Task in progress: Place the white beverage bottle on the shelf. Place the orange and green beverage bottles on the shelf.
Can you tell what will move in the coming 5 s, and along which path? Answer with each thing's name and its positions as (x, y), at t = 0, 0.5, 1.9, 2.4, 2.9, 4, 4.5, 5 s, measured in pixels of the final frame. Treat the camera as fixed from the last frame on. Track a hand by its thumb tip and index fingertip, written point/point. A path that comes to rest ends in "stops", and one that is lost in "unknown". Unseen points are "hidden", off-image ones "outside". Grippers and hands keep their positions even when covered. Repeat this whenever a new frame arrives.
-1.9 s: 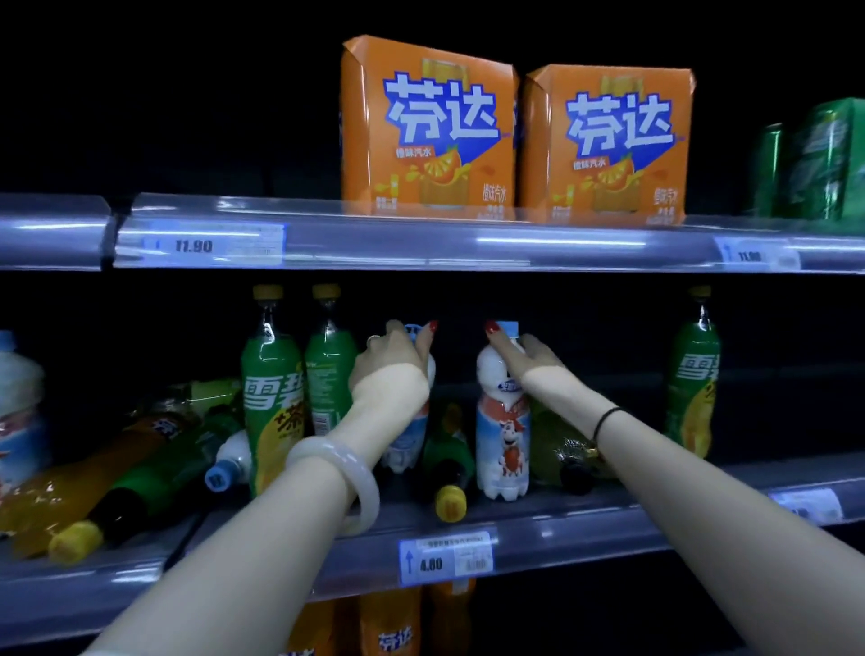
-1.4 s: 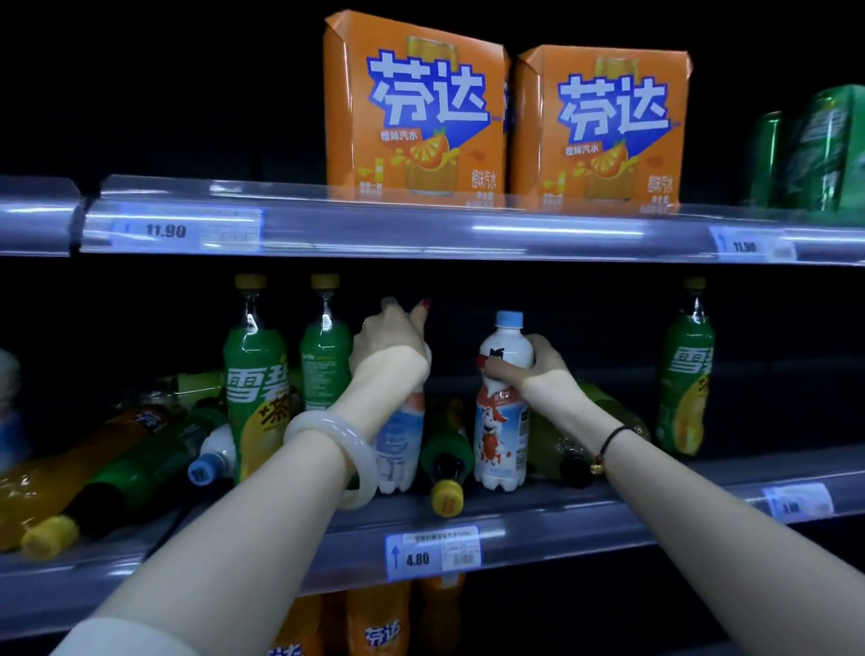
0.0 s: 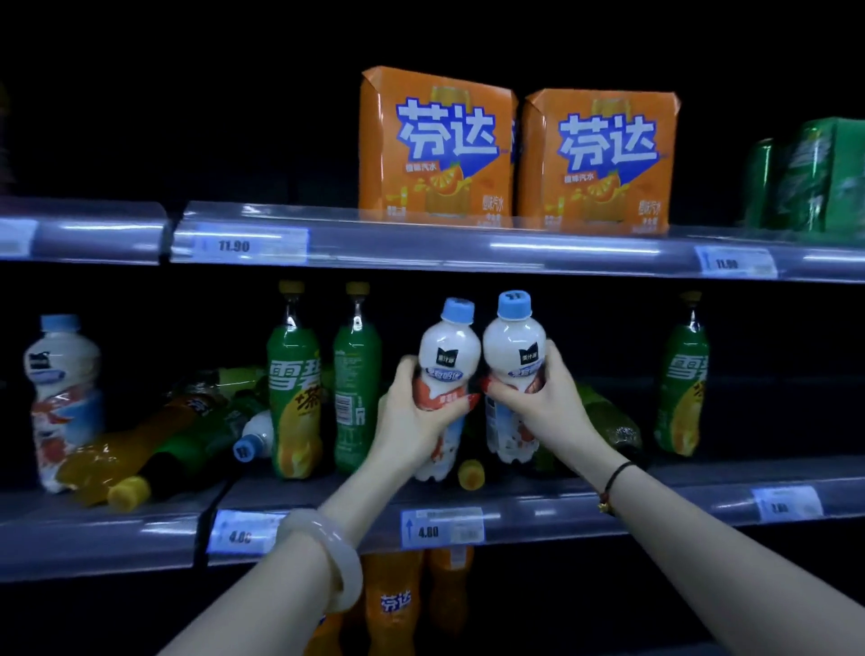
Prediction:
white strawberry drink bottle with blue cap: (445, 390) (215, 434) outside outside (7, 412) outside stops
white strawberry drink bottle with blue cap: (514, 377) (309, 420) (14, 411) (15, 342) stops
white strawberry drink bottle with blue cap: (63, 403) (63, 403) (63, 403) (58, 403) (38, 404) stops
orange Fanta bottle: (128, 449) (128, 449) (128, 449) (128, 449) (128, 449) (140, 451) (172, 454) (150, 411)
green Sprite bottle with yellow cap: (189, 453) (189, 453) (189, 453) (189, 453) (189, 453) (185, 447) (218, 449) (189, 395)
left hand: (474, 399)/(442, 374) (218, 424)/(187, 404) outside outside outside (111, 485)/(166, 417) (191, 415)/(179, 412) (139, 425)/(146, 423)
right hand: (487, 386)/(510, 354) (234, 408)/(268, 377) outside (45, 401)/(64, 390) (25, 408)/(33, 393) (193, 446)/(161, 435) (172, 434)/(229, 432) (191, 372)/(177, 390)

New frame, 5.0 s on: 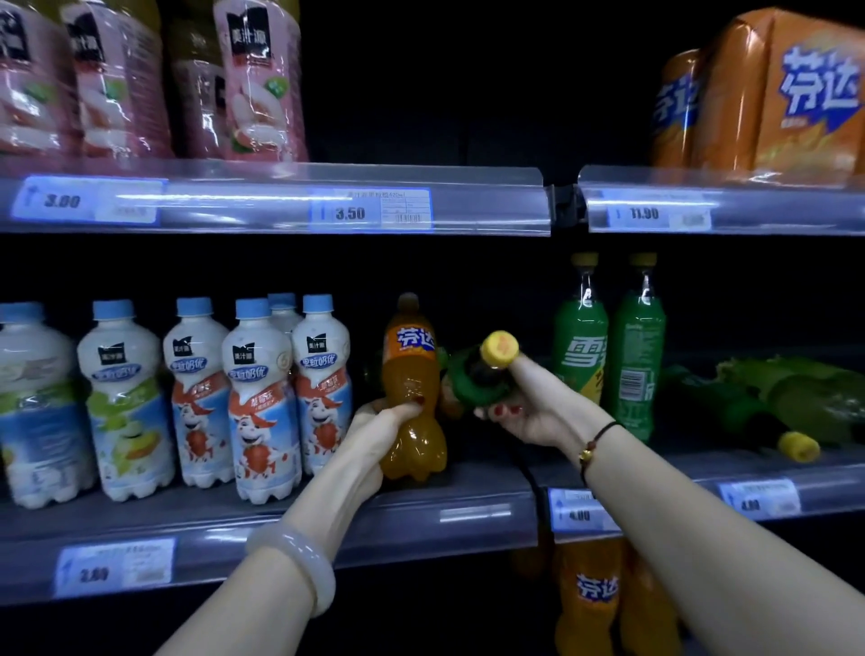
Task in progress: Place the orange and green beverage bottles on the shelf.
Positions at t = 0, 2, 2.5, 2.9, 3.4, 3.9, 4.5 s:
orange Fanta bottle: (412, 392) hidden hidden hidden (749, 402) (829, 561) (765, 606)
green Sprite bottle with yellow cap: (476, 375) (597, 392) (764, 377) (706, 358) stops
right hand: (485, 350)/(468, 370) (562, 391)/(583, 374) (749, 370)/(729, 359) (696, 355)/(687, 334) (765, 347)/(754, 347) (794, 587)/(786, 507) (727, 591)/(745, 551)

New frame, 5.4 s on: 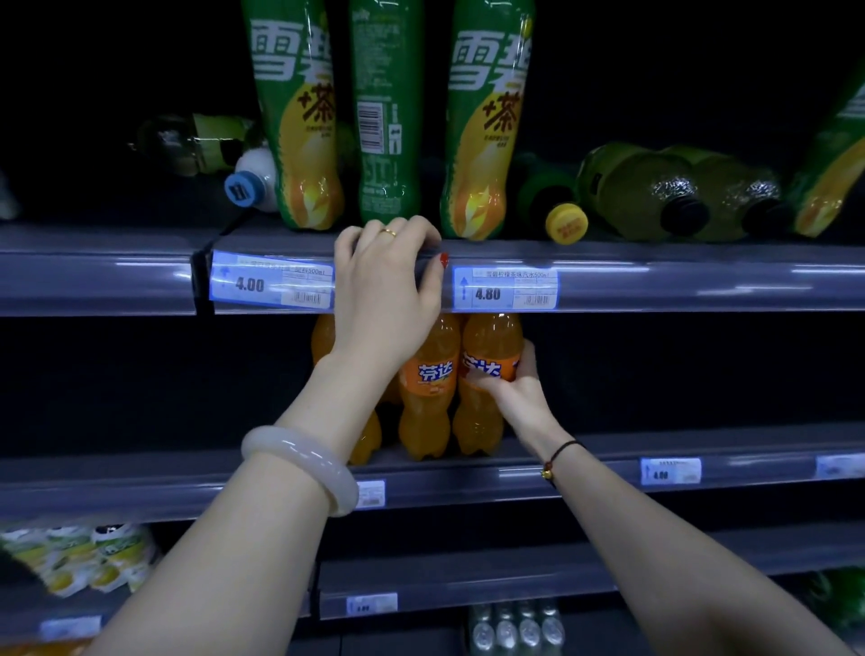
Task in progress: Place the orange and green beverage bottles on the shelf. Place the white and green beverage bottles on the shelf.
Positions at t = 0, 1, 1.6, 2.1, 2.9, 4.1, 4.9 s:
orange Fanta bottle: (488, 375) (442, 404) hidden hidden hidden hidden hidden
white strawberry drink bottle with blue cap: (255, 180) (253, 160) (227, 134) (138, 133) (131, 127) (37, 93) outside
pale green juice bottle with black cap: (240, 110) (240, 110) (250, 110) (257, 110) (212, 95) (102, 98) outside
left hand: (433, 251)/(432, 244) (182, 169)/(211, 136) (210, 199)/(203, 104) (124, 139)/(105, 105) (135, 148)/(100, 107) (25, 92)/(29, 84) outside
right hand: (462, 372)/(503, 334) (232, 200)/(206, 174) (102, 49)/(150, 56) (221, 164)/(217, 123) (213, 75)/(219, 34) (32, 17)/(128, 55) outside

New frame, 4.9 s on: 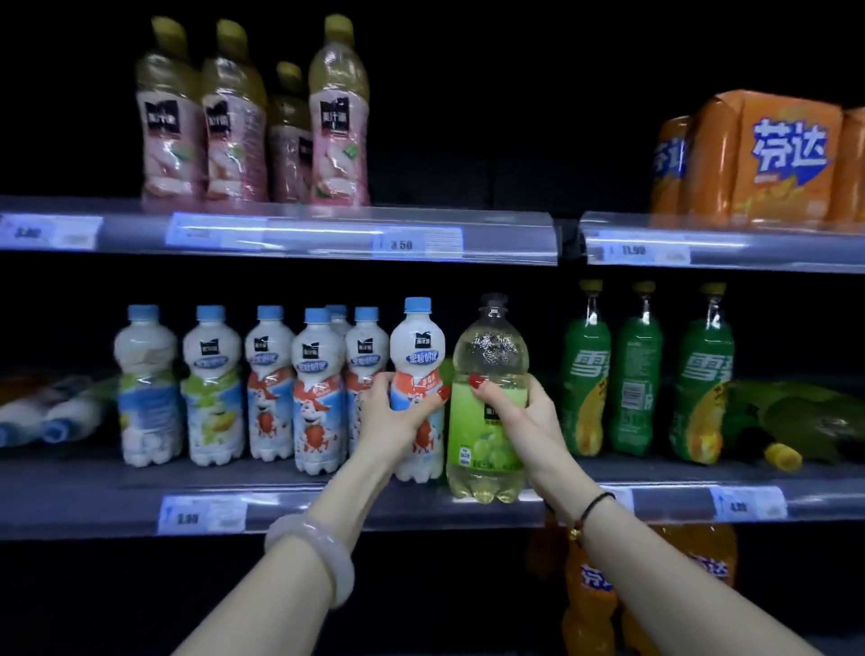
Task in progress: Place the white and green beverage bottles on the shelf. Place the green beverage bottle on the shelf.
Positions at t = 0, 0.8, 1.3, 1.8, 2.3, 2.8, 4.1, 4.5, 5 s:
white strawberry drink bottle with blue cap: (418, 391) (414, 389) (395, 385) (366, 383) (347, 380) stops
pale green juice bottle with black cap: (488, 402) (480, 392) (455, 386) (424, 392) (420, 390) (403, 384) (402, 385) (418, 388) (434, 372)
pale green juice bottle with black cap: hidden hidden hidden hidden hidden (455, 368) (469, 379) (476, 382) (510, 374)
left hand: (447, 393)/(417, 375) (429, 391)/(396, 381) (401, 392)/(378, 386) (383, 394)/(352, 378) (450, 391)/(393, 365) (436, 397)/(370, 365) (434, 392)/(366, 366) (457, 398)/(395, 384) (469, 416)/(410, 363)
right hand: (471, 383)/(488, 371) (462, 380)/(483, 367) (437, 379)/(460, 360) (403, 388)/(429, 367) (437, 366)/(434, 371) (430, 393)/(426, 361) (458, 349)/(468, 341) (455, 383)/(472, 359) (483, 386)/(509, 344)

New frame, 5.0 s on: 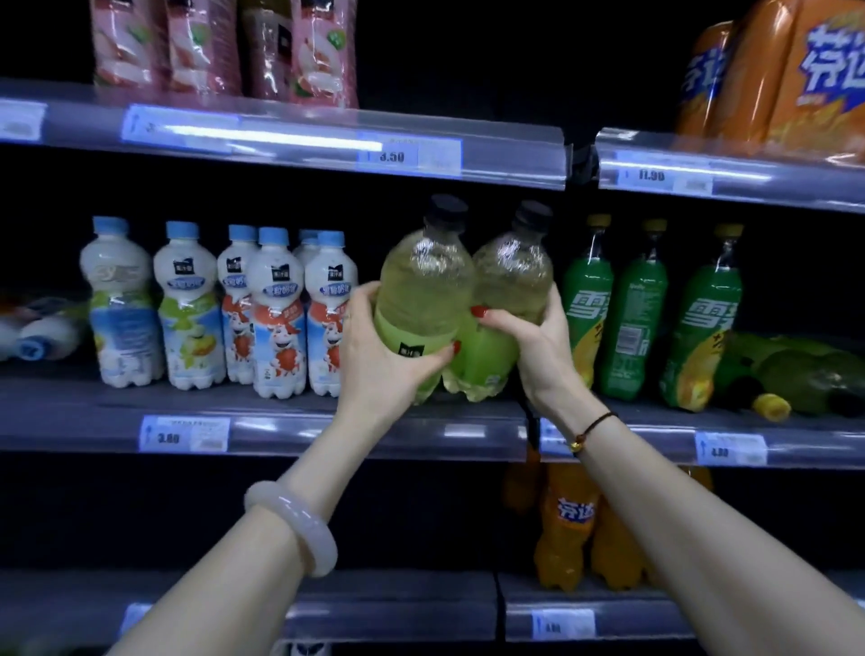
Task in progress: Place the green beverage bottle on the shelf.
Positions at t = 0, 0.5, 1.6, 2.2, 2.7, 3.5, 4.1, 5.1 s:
pale green juice bottle with black cap: (423, 300) (124, 457) outside outside outside hidden hidden hidden
pale green juice bottle with black cap: (503, 304) (255, 450) outside outside outside hidden hidden hidden
pale green juice bottle with black cap: (797, 379) (797, 379) (797, 379) (797, 379) (797, 379) (797, 379) (797, 379) (831, 354)
pale green juice bottle with black cap: (845, 372) (845, 372) (845, 372) (845, 372) (845, 372) (845, 372) (845, 372) (860, 353)
left hand: (457, 347)/(397, 289) (167, 523)/(140, 418) outside outside/(129, 637) outside (302, 396)/(303, 368) (779, 391)/(781, 358) outside/(834, 300)
right hand: (474, 317)/(505, 277) (223, 474)/(300, 399) outside outside/(194, 634) outside (336, 394)/(335, 359) (819, 395)/(798, 369) outside

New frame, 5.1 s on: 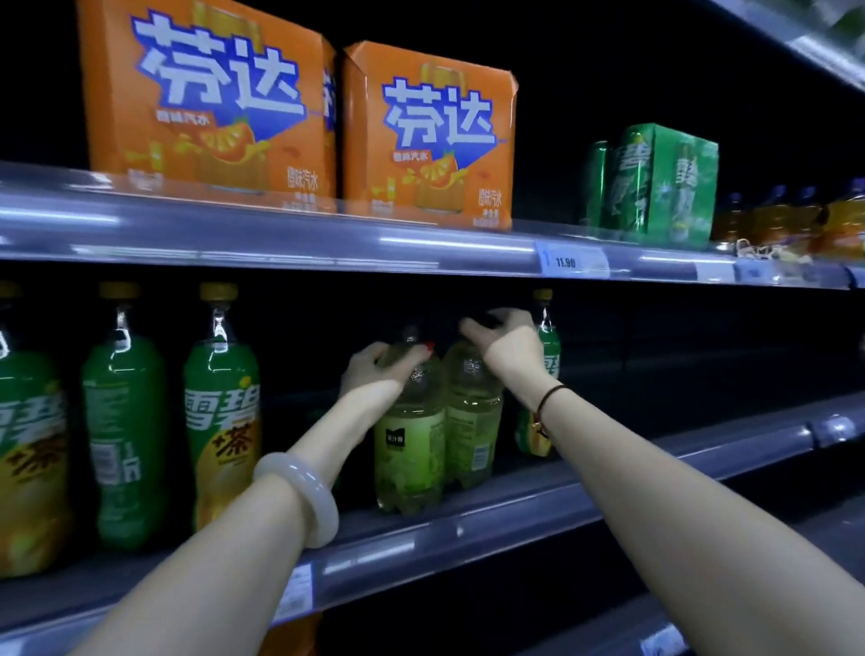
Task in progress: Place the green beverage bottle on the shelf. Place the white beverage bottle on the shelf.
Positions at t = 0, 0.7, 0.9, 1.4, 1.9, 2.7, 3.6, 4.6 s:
pale green juice bottle with black cap: (409, 426) (406, 408) (372, 420) outside hidden hidden hidden hidden
pale green juice bottle with black cap: (472, 410) (474, 405) (463, 419) outside hidden hidden outside hidden
left hand: (431, 348)/(416, 359) (445, 395)/(409, 368) (403, 381)/(390, 382) outside unknown
right hand: (459, 319)/(481, 313) (459, 388)/(479, 375) (444, 401)/(454, 383) outside unknown

